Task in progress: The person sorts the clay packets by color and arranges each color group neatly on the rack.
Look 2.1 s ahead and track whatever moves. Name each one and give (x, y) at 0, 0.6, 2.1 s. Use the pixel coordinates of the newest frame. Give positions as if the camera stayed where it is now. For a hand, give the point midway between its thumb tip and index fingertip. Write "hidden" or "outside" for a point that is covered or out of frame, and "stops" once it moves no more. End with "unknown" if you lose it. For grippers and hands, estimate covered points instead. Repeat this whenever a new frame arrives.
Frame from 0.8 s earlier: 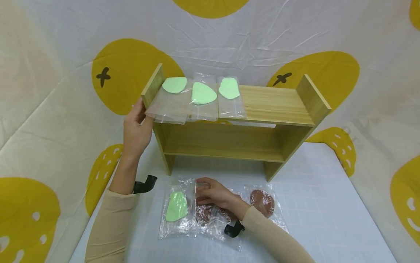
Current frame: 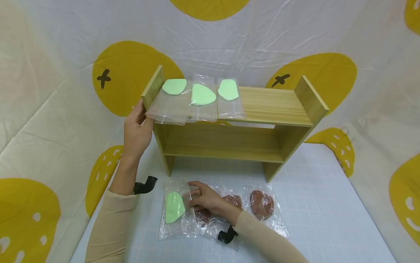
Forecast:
green clay packet: (176, 208) (178, 208) (220, 185)
right hand: (186, 197) (188, 196) (238, 176)

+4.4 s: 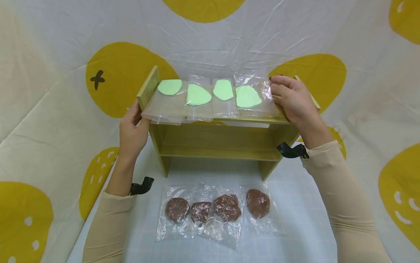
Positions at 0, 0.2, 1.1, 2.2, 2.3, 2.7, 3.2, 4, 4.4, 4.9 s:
right hand: (271, 79) (274, 76) (289, 111) (294, 176) (292, 178) (284, 191) (280, 196) (274, 196) (272, 196) (268, 195)

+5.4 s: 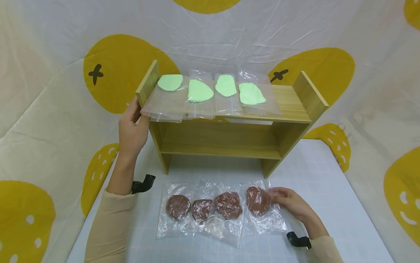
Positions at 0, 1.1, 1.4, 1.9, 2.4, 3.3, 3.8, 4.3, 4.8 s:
round brown clay packet: (261, 205) (262, 204) (265, 203) (265, 202) (259, 196) (234, 168) (209, 166) (190, 163) (185, 162)
right hand: (271, 196) (274, 197) (277, 196) (280, 195) (275, 188) (251, 163) (225, 162) (205, 161) (199, 163)

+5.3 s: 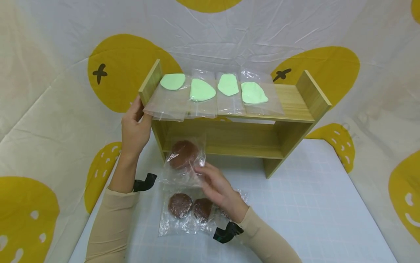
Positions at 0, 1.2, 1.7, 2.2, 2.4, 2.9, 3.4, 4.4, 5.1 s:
round brown clay packet: (184, 159) (182, 149) (181, 142) (182, 140) stops
right hand: (194, 165) (189, 164) (190, 161) (194, 164) (192, 164) (192, 159) (192, 165) (233, 181) (257, 194)

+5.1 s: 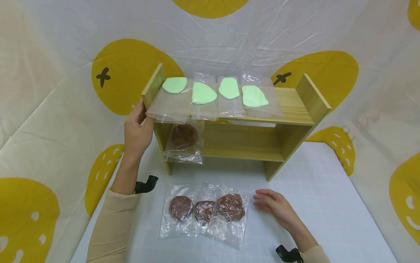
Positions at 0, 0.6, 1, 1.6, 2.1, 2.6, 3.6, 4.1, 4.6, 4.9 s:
lumpy brown clay packet: (230, 212) (230, 212) (230, 212) (228, 210) (228, 209) (228, 205) (226, 203) (226, 203) (226, 201) (226, 198)
right hand: (258, 196) (256, 200) (252, 198) (249, 197) (246, 198) (245, 198) (238, 206) (239, 206) (239, 204) (239, 201)

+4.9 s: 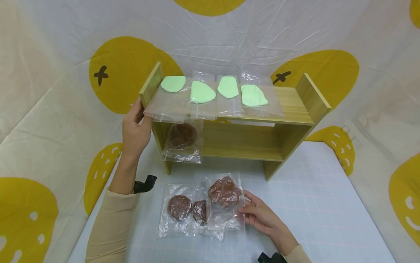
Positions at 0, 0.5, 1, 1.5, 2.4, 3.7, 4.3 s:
lumpy brown clay packet: (224, 198) (227, 192) (228, 179) (222, 167) (219, 153) (218, 143) (220, 140)
right hand: (238, 201) (243, 195) (242, 182) (235, 171) (231, 162) (219, 166) (224, 162)

